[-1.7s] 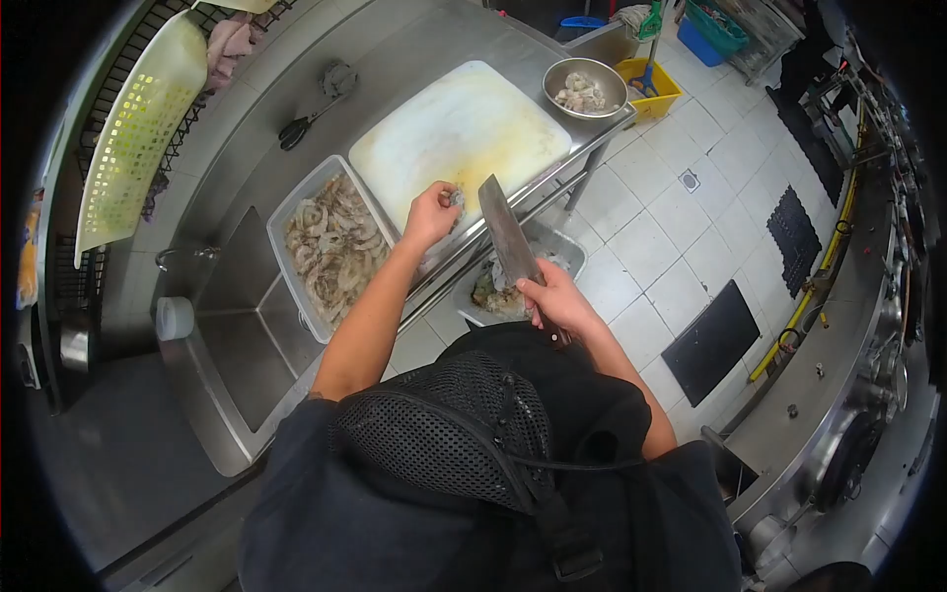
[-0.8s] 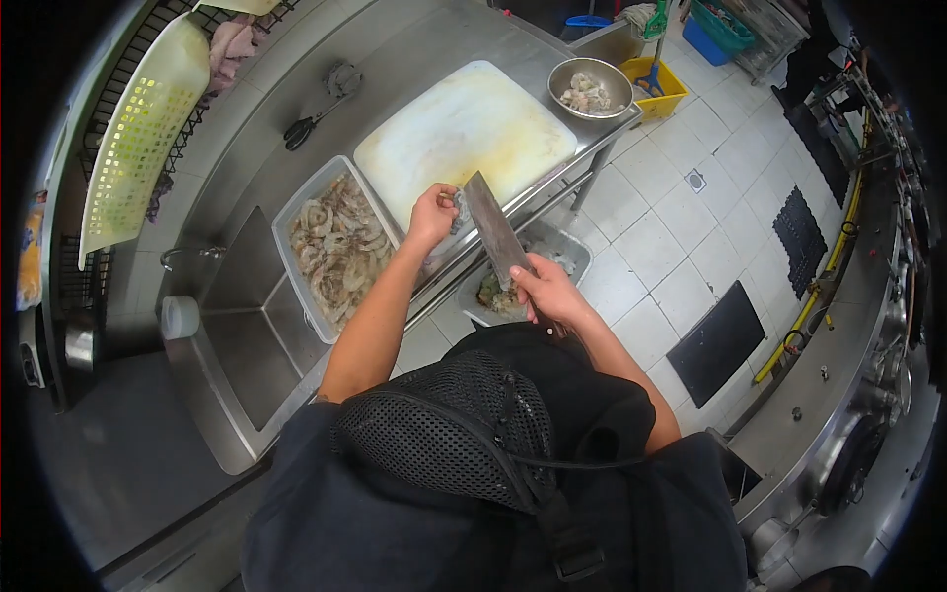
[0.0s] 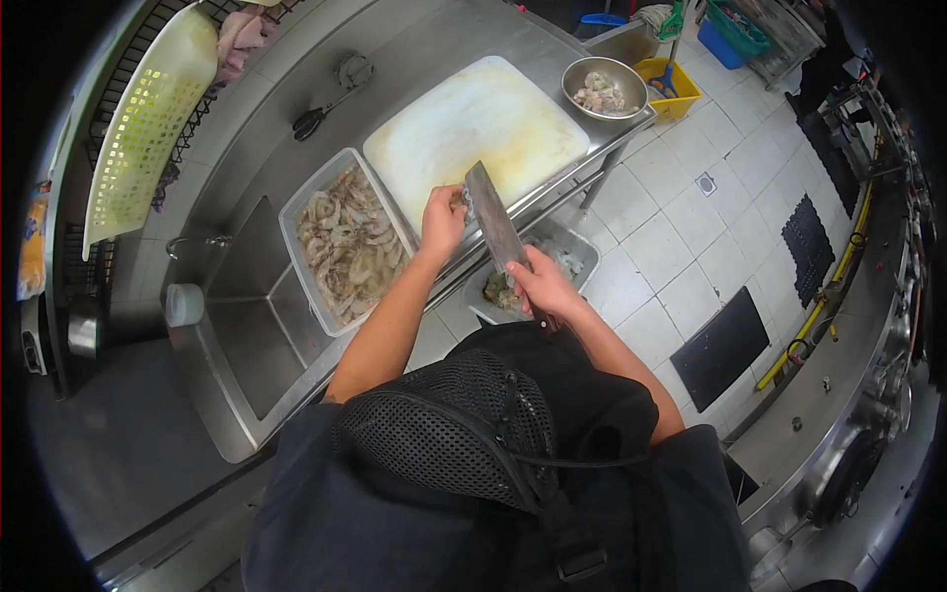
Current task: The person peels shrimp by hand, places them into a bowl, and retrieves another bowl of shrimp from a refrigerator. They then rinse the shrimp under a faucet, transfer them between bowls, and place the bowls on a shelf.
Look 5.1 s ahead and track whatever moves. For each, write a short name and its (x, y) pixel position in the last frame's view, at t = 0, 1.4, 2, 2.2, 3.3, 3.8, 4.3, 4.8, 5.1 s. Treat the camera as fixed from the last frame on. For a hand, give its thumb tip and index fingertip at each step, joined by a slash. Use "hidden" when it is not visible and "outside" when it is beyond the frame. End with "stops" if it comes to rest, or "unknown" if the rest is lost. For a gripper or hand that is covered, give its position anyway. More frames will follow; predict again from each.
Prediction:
steel cleaver: (500, 237) (558, 261) (561, 250) (579, 253) (596, 186) (460, 161) (433, 208) stops
round steel bowl of peeled shrimp: (604, 89) (604, 89) (604, 89) (604, 89) (523, 287) (374, 402) (345, 473) (344, 481) (329, 457)
blue-grey raw shrimp: (466, 200) (467, 196) (487, 172) (545, 105) (541, 313) (409, 397) (366, 472) (358, 491) (299, 441)
left hand: (463, 208)/(461, 189) (464, 202)/(456, 186) (484, 166)/(483, 157) (541, 99)/(543, 96) (491, 320)/(491, 323) (390, 429)/(394, 436) (364, 490)/(367, 497) (352, 495)/(355, 503) (338, 477)/(341, 475)
right hand: (510, 266)/(511, 267) (569, 302)/(566, 300) (570, 293)/(567, 292) (585, 298)/(584, 303) (602, 250)/(609, 206) (505, 191)/(489, 171) (338, 466)/(331, 470) (354, 475)/(347, 477) (300, 433)/(296, 429)

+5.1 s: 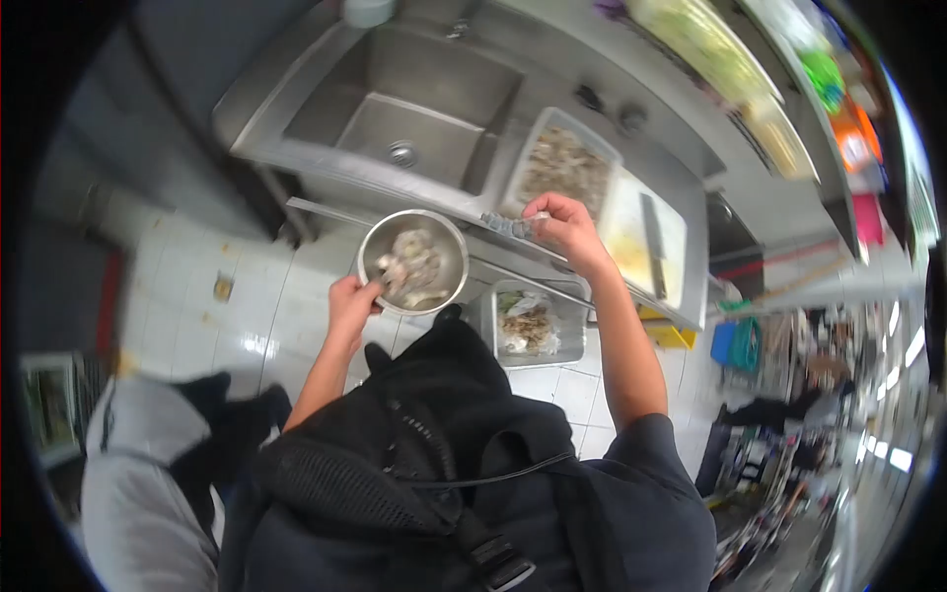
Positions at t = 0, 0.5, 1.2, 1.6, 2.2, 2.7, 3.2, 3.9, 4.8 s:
steel cleaver: (653, 244) (662, 226) (654, 235) (643, 258) (643, 262) (641, 252) (641, 282) (657, 241) (657, 241)
round steel bowl of peeled shrimp: (413, 262) (473, 211) (500, 167) (501, 145) (494, 144) (497, 142) (506, 143) (521, 163) (526, 163)
blue-grey raw shrimp: (511, 225) (591, 232) (642, 238) (642, 238) (642, 238) (642, 238) (642, 238) (642, 238) (640, 227)
left hand: (380, 287)/(379, 290) (428, 228)/(427, 227) (462, 178)/(460, 175) (459, 156)/(458, 154) (453, 155)/(452, 153) (458, 152)/(455, 150) (466, 151)/(465, 149) (482, 171)/(481, 169) (487, 173)/(486, 173)
right hand: (535, 225)/(529, 218) (664, 247)/(663, 245) (659, 267)/(665, 260) (634, 282)/(640, 285) (637, 284)/(643, 288) (633, 263)/(638, 270) (638, 302)/(642, 309) (650, 248)/(650, 240) (632, 237)/(638, 233)

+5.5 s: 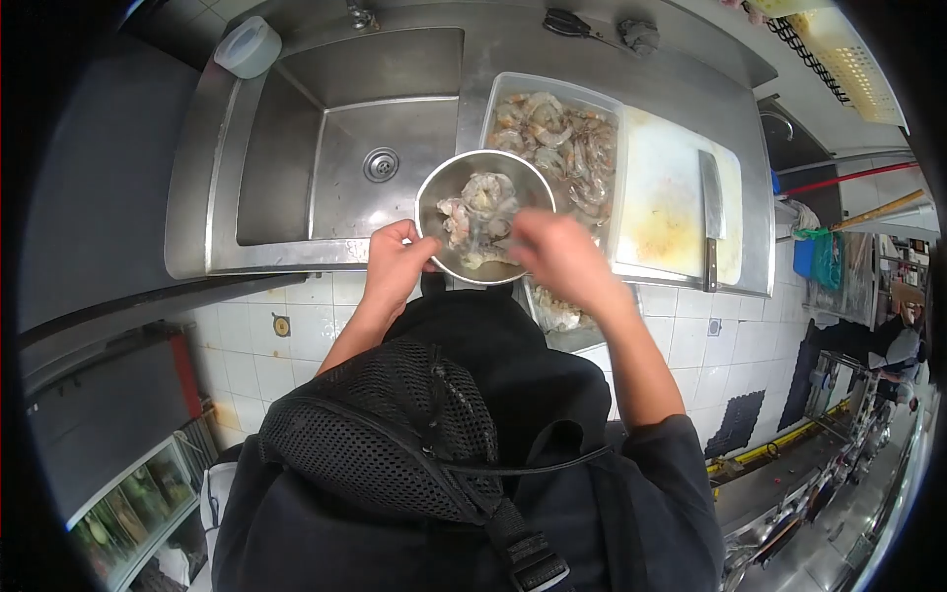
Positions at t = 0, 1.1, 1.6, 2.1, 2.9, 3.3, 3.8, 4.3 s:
round steel bowl of peeled shrimp: (484, 218) (491, 230) (484, 228) (480, 223) (486, 227) (486, 229) (491, 228) (495, 234)
right hand: (525, 245)/(527, 226) (493, 216)/(497, 183) (515, 218)/(504, 188) (508, 259)/(489, 254) (501, 218)/(493, 201) (495, 200)/(496, 188) (493, 251)/(474, 208) (509, 222)/(506, 201)

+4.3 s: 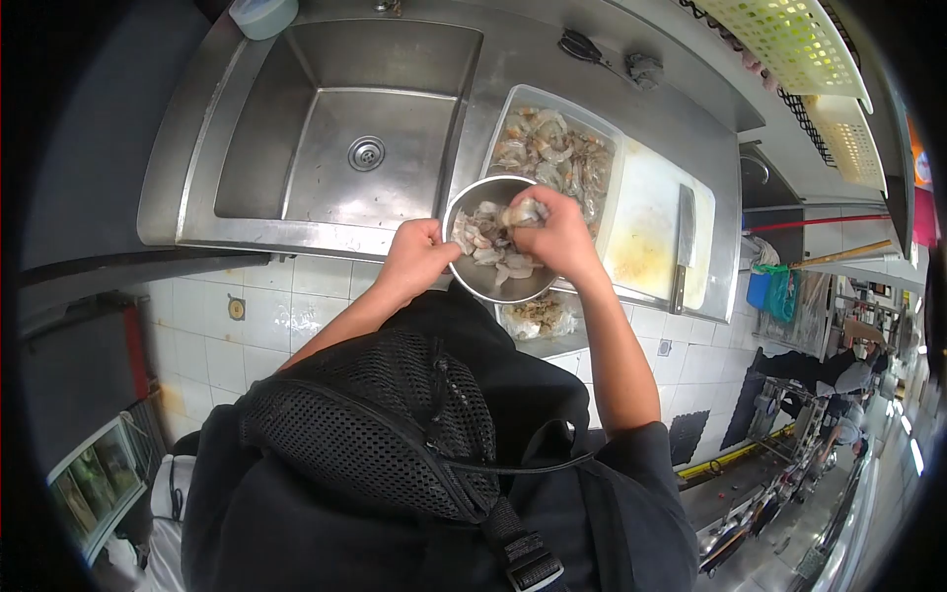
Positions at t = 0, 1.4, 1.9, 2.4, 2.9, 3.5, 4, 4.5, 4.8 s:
steel cleaver: (684, 243) (684, 243) (684, 243) (684, 243) (693, 244) (660, 275) (658, 284) (659, 280) (647, 321)
grey-brown raw shrimp: (522, 215) (541, 212) (575, 210) (650, 223) (651, 257) stops
left hand: (455, 250)/(444, 256) (458, 255)/(449, 256) (459, 255)/(449, 258) (457, 257)/(459, 255) (466, 256)/(471, 253) (462, 250)/(470, 247) (461, 247)/(468, 242) (468, 249)/(474, 244) (457, 249)/(466, 242)
right hand: (520, 231)/(519, 210) (555, 218)/(560, 183) (583, 226)/(595, 190) (648, 232)/(664, 218) (690, 293)/(699, 279) (645, 306)/(648, 303) (638, 314)/(641, 313) (635, 309)/(641, 313) (624, 357)/(633, 354)

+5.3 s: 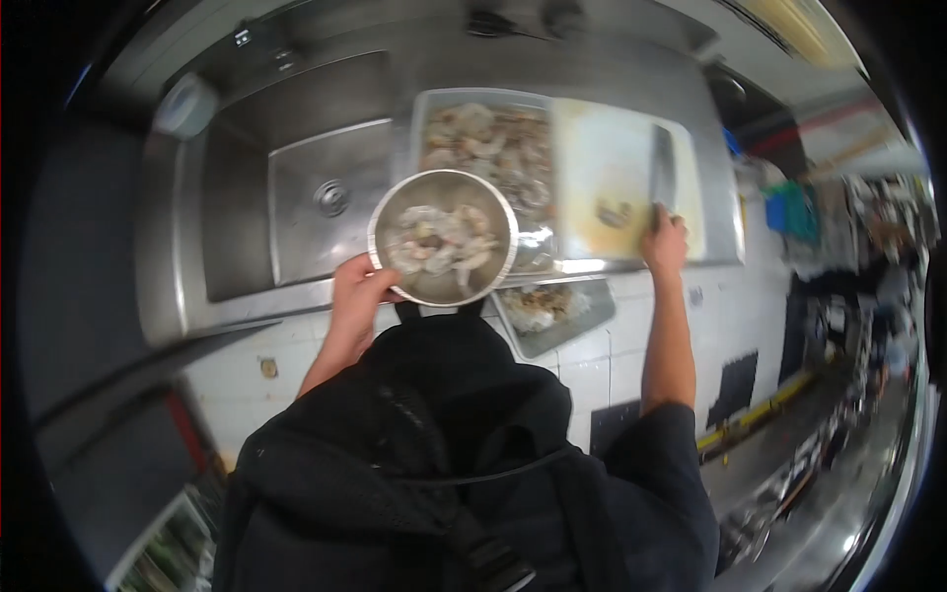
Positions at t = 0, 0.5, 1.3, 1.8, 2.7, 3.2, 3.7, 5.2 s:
steel cleaver: (663, 185) (782, 254) stops
round steel bowl of peeled shrimp: (442, 238) (427, 241) (431, 232) (412, 300) (249, 297) (262, 222) (378, 46) (404, 88)
grey-brown raw shrimp: (614, 215) (614, 210) (576, 182) (414, 275) hidden hidden hidden hidden
left hand: (397, 271)/(402, 269) (388, 275)/(390, 275) (398, 271)/(400, 275) (374, 373)/(378, 365) (240, 380)/(248, 394) (263, 296)/(266, 309) (322, 107)/(330, 124) (330, 141)/(310, 122)
right hand: (654, 231)/(660, 208) (629, 204)/(625, 198) (579, 180)/(581, 158) (459, 345)/(446, 329) (298, 28)/(308, 2) (341, 89)/(342, 80) (341, 91)/(312, 17) (450, 148)/(435, 140)

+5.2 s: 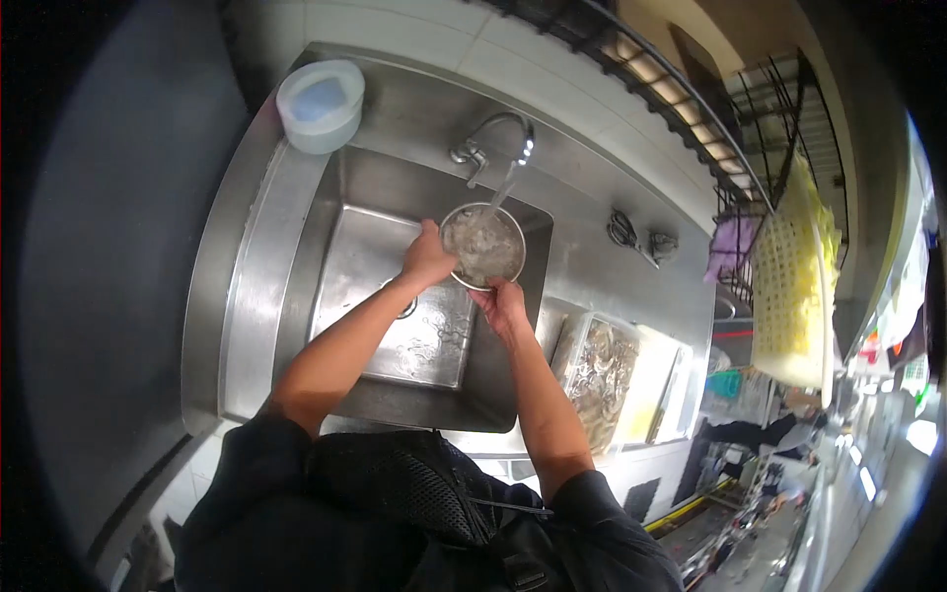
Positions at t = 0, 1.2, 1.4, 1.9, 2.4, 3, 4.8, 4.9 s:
round steel bowl of peeled shrimp: (482, 246) (475, 273) (471, 273) (457, 267) (458, 259) (458, 250) (624, 302) (624, 302)
left hand: (450, 253)/(442, 238) (491, 286)/(486, 248) (488, 294)/(472, 243) (479, 287)/(453, 243) (479, 271)/(451, 233) (449, 245)/(468, 242) (256, 523)/(255, 516) (246, 514)/(246, 507)
right hand: (488, 278)/(482, 271) (478, 311)/(486, 289) (479, 306)/(488, 288) (468, 315)/(491, 286) (466, 331)/(499, 283) (471, 346)/(497, 282) (518, 247)/(507, 247) (411, 325)/(402, 321)

